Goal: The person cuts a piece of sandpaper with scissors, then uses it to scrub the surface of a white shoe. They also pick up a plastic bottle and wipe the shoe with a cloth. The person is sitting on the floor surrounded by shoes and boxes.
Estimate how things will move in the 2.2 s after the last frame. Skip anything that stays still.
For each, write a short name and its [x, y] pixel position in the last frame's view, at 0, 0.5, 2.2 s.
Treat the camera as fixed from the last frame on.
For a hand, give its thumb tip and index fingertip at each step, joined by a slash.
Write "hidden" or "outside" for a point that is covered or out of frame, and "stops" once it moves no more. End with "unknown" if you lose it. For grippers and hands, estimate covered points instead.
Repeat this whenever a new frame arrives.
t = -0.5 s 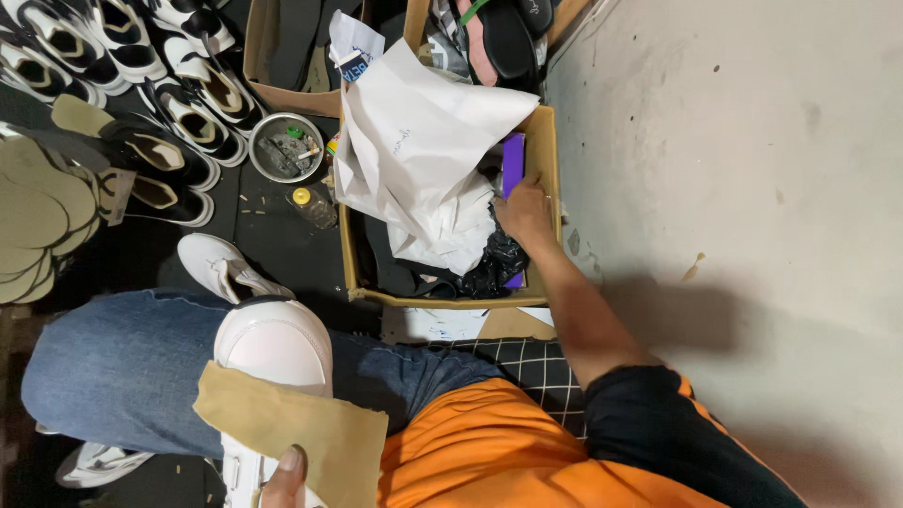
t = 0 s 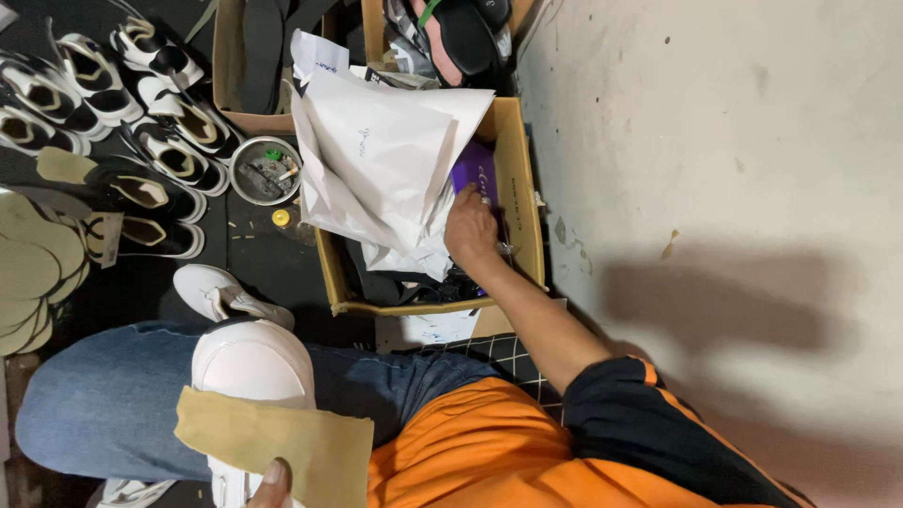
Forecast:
tan sandpaper sheet: [288, 453] [280, 455] [270, 457]
purple box: [476, 181] [496, 194] [496, 194]
right hand: [467, 227]/[473, 195] [450, 236]/[432, 204] [447, 223]/[470, 201]

